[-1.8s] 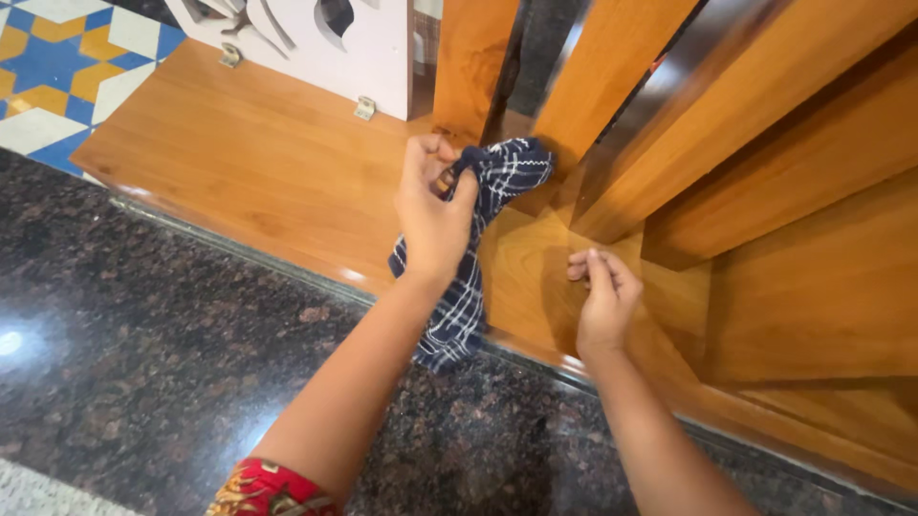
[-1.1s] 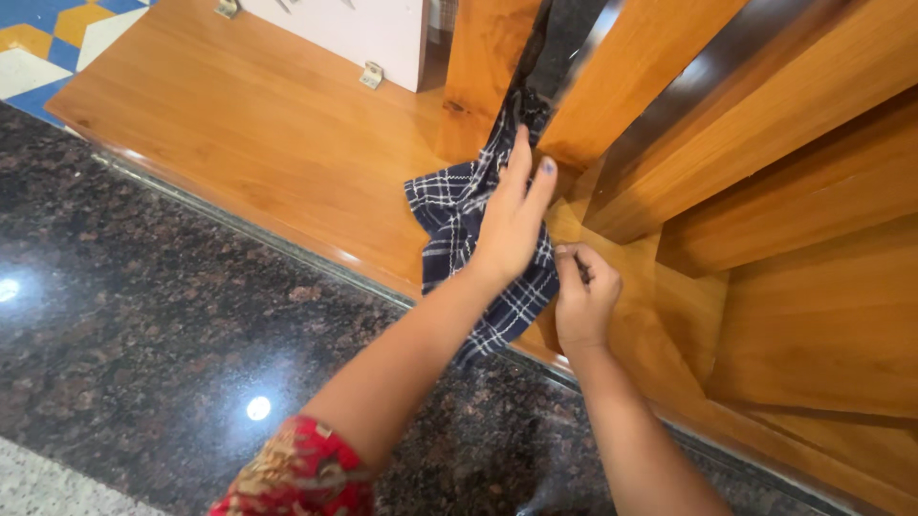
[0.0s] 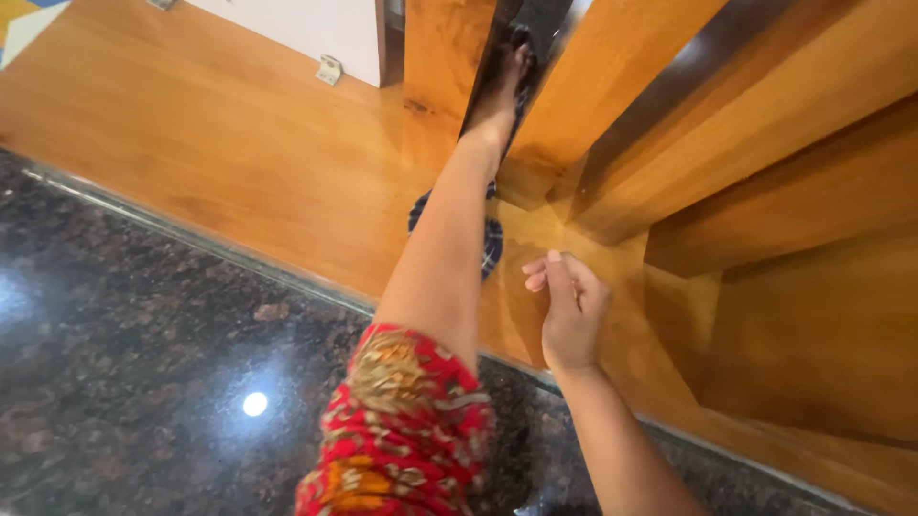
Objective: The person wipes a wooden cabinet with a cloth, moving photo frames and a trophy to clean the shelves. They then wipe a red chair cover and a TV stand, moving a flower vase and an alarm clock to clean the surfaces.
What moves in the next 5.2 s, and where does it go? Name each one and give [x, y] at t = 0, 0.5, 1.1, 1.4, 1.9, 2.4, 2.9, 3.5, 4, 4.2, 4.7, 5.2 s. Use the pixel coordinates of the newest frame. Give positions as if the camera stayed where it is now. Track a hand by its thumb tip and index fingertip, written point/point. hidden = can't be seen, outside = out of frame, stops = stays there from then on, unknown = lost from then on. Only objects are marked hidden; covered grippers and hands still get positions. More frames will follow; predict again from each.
navy plaid cloth: [485, 215] [415, 303] [346, 230] [368, 203] [295, 186] [161, 110] [93, 152] [323, 258] [550, 414] [625, 483] [593, 501] [371, 431]
left hand: [509, 45]/[525, 37] [473, 236]/[468, 185] [347, 198]/[334, 140] [381, 126]/[412, 80] [315, 153]/[324, 92] [162, 54]/outside [27, 67]/outside [266, 222]/[171, 242] [548, 413]/[471, 372] outside/[631, 476] outside/[585, 454] [241, 428]/[239, 398]
right hand: [555, 254]/[532, 272] [552, 263]/[531, 279] [530, 254]/[512, 270] [435, 245]/[435, 259] [403, 224]/[421, 235] [344, 185]/[363, 211] [350, 187]/[369, 215] [411, 294]/[409, 307] [609, 441]/[621, 422] [672, 476]/[679, 463] [669, 497]/[638, 448] [487, 448]/[493, 419]

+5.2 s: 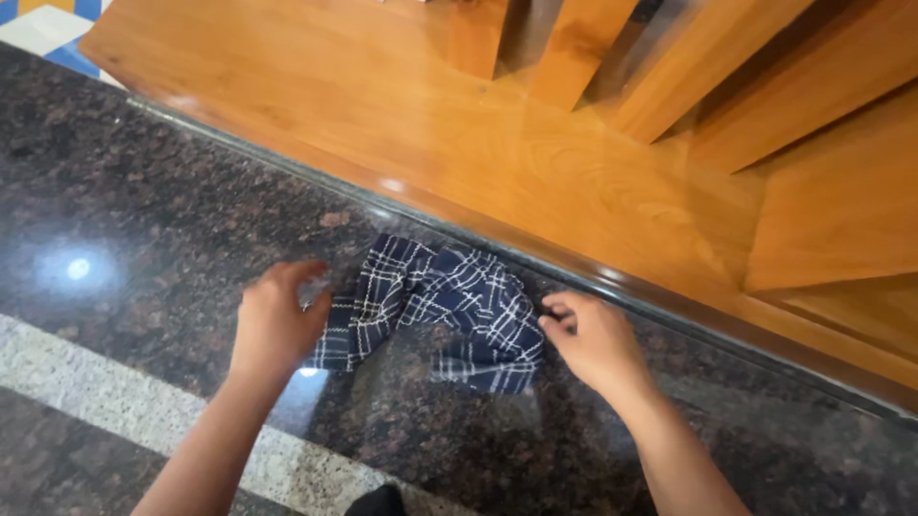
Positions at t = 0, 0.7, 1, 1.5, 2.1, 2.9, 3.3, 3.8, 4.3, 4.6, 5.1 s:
navy plaid cloth: [438, 304] [412, 302] [236, 384] hidden hidden hidden hidden hidden hidden hidden hidden
left hand: [331, 291]/[327, 269] [364, 265]/[352, 256] [258, 354]/[280, 317] unknown
right hand: [540, 323]/[545, 303] [472, 297]/[484, 277] [439, 383]/[414, 300] unknown

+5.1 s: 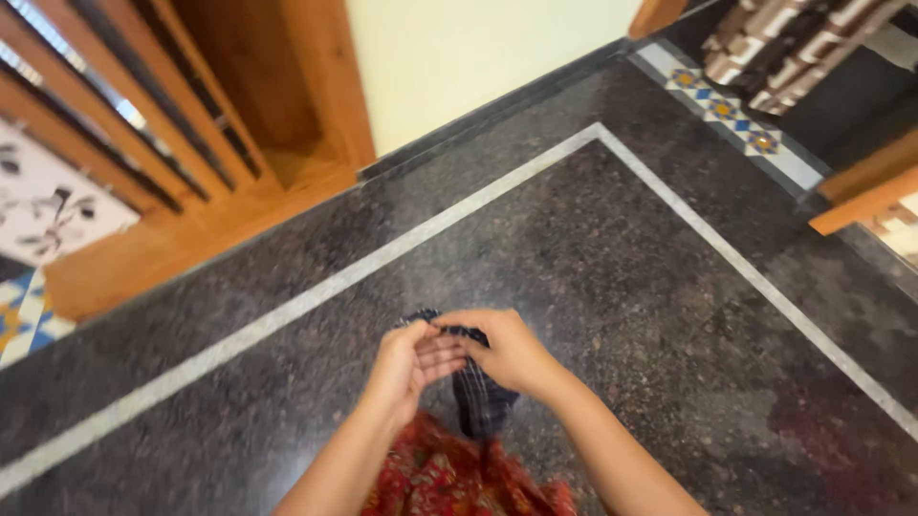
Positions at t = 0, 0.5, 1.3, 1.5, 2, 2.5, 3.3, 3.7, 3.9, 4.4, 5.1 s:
navy plaid cloth: [476, 380] [641, 271] outside outside outside outside outside outside outside outside outside
left hand: [425, 323]/[446, 328] [617, 261]/[617, 243] outside outside outside outside outside outside outside outside outside
right hand: [467, 343]/[439, 312] [691, 253]/[676, 227] outside outside outside outside outside outside outside outside outside

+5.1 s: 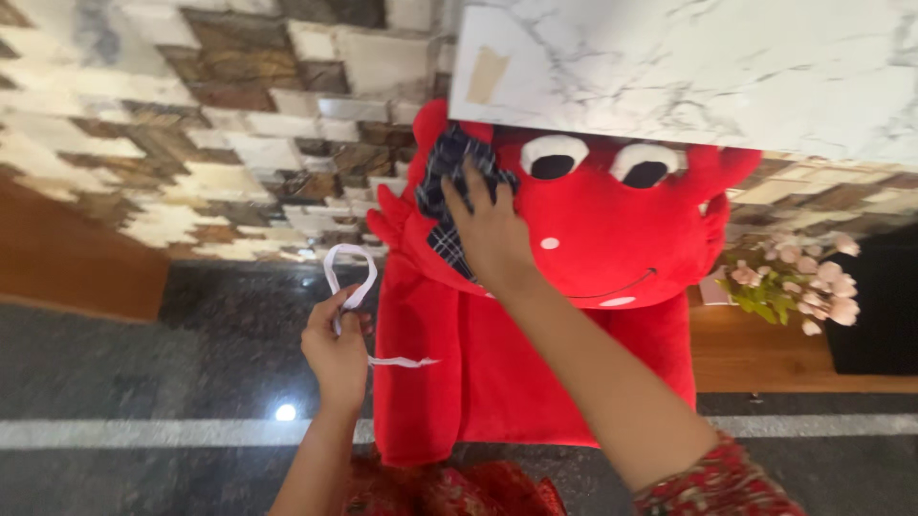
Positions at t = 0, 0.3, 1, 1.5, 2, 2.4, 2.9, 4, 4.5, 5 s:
navy plaid cloth: [456, 193] [386, 395] [402, 457] [427, 351] [475, 385] [399, 420] [487, 341] [556, 352] outside [574, 341]
white looped fabric strip: [351, 287] [311, 330] [260, 399] [328, 397] [371, 480] [391, 504] [383, 379] [420, 351] stops
left hand: [348, 318]/[357, 293] [313, 352]/[321, 328] [265, 413]/[275, 392] [328, 410]/[329, 390] [414, 439]/[381, 444] [335, 421]/[387, 431] [410, 407]/[384, 381] [424, 381]/[403, 335] [426, 379]/[419, 359] [425, 377]/[412, 344]
right hand: [479, 233]/[445, 181] [399, 425]/[375, 428] [448, 460]/[393, 461] [470, 375]/[437, 324] [514, 394]/[485, 367] [437, 449]/[398, 416] [527, 371]/[496, 341] [571, 360]/[555, 338] [559, 478]/[560, 468] [585, 376]/[584, 347]

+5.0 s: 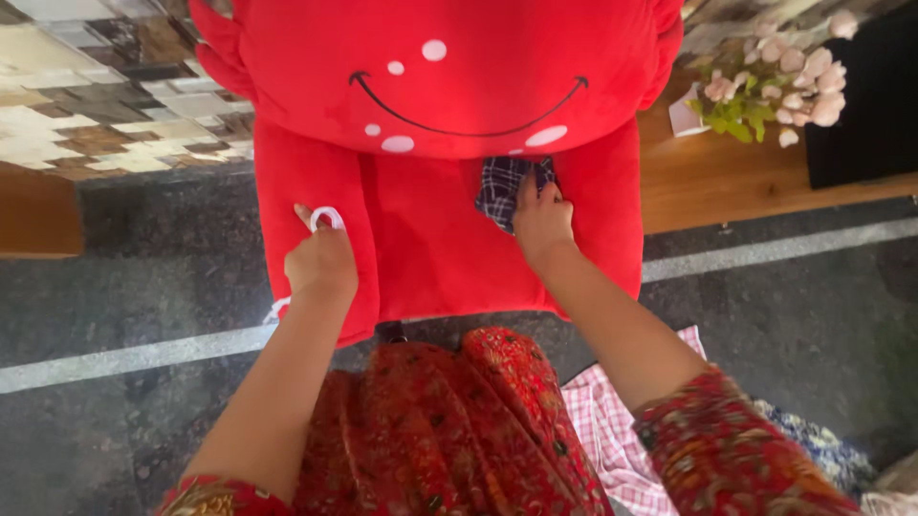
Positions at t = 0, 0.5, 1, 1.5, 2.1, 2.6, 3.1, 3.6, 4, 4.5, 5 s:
navy plaid cloth: [509, 189] [506, 289] [426, 300] [477, 196] [495, 216] [490, 315] [433, 348] [543, 339] [576, 315] [693, 311] [796, 190]
white looped fabric strip: [326, 222] [385, 212] [338, 212] [374, 214] [414, 161] [550, 106] [428, 179] [425, 182] [439, 174] stops
left hand: [333, 254]/[312, 220] [397, 234]/[395, 232] [357, 226]/[363, 220] [388, 235]/[395, 230] [429, 187]/[429, 157] [529, 129]/[536, 126] [401, 219]/[431, 172] [434, 223]/[432, 176] [424, 196]/[400, 113] [538, 234]/[509, 214] [754, 178]/[735, 172]
right hand: [524, 226]/[521, 195] [530, 288]/[525, 273] [441, 323]/[426, 305] [489, 245]/[466, 193] [503, 261]/[485, 222] [508, 320]/[480, 308] [465, 358]/[445, 348] [585, 347]/[594, 311] [614, 298]/[608, 276] [729, 311]/[713, 299] [836, 231]/[807, 196]

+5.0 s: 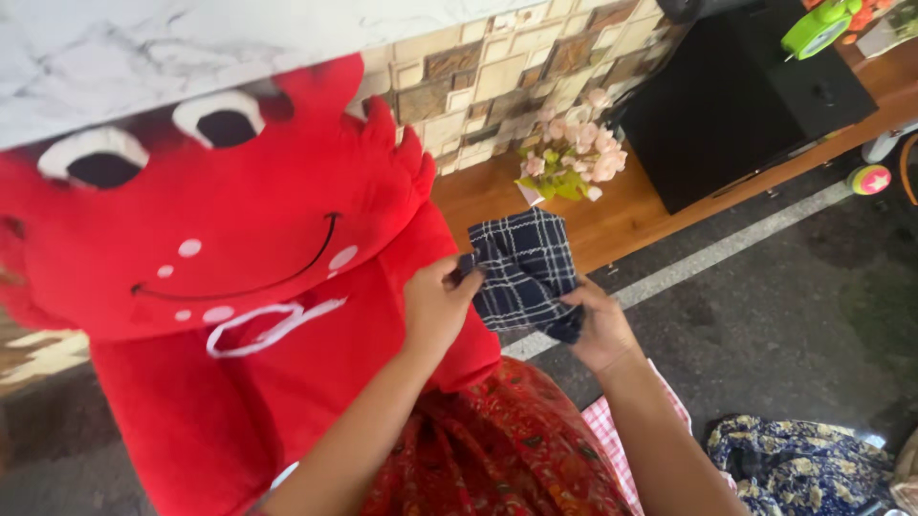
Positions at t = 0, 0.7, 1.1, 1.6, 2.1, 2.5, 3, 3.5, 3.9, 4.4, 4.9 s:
navy plaid cloth: [524, 272] [590, 267] [613, 313] [491, 248] [480, 270] [465, 234] [506, 223] [536, 235] [530, 235] [602, 217] [579, 219]
white vase of pink flowers: [567, 161] [567, 161] [567, 161] [567, 161] [567, 161] [567, 161] [567, 161] [566, 156] [566, 151] [531, 153] [527, 154]
left hand: [480, 276]/[472, 272] [649, 283]/[642, 257] [570, 344]/[561, 343] [500, 253]/[461, 233] [497, 289]/[487, 270] [468, 257]/[451, 247] [482, 243]/[473, 230] [533, 200]/[512, 178] [551, 179]/[521, 161] [529, 168]/[507, 156] [517, 181]/[505, 162]
right hand: [566, 298]/[545, 271] [624, 292]/[616, 277] [644, 290]/[635, 286] [524, 232]/[528, 225] [460, 320]/[443, 299] [434, 265]/[418, 241] [482, 204]/[479, 180] [534, 264]/[522, 249] [512, 235]/[497, 222] [589, 188]/[587, 170] [563, 202]/[546, 185]

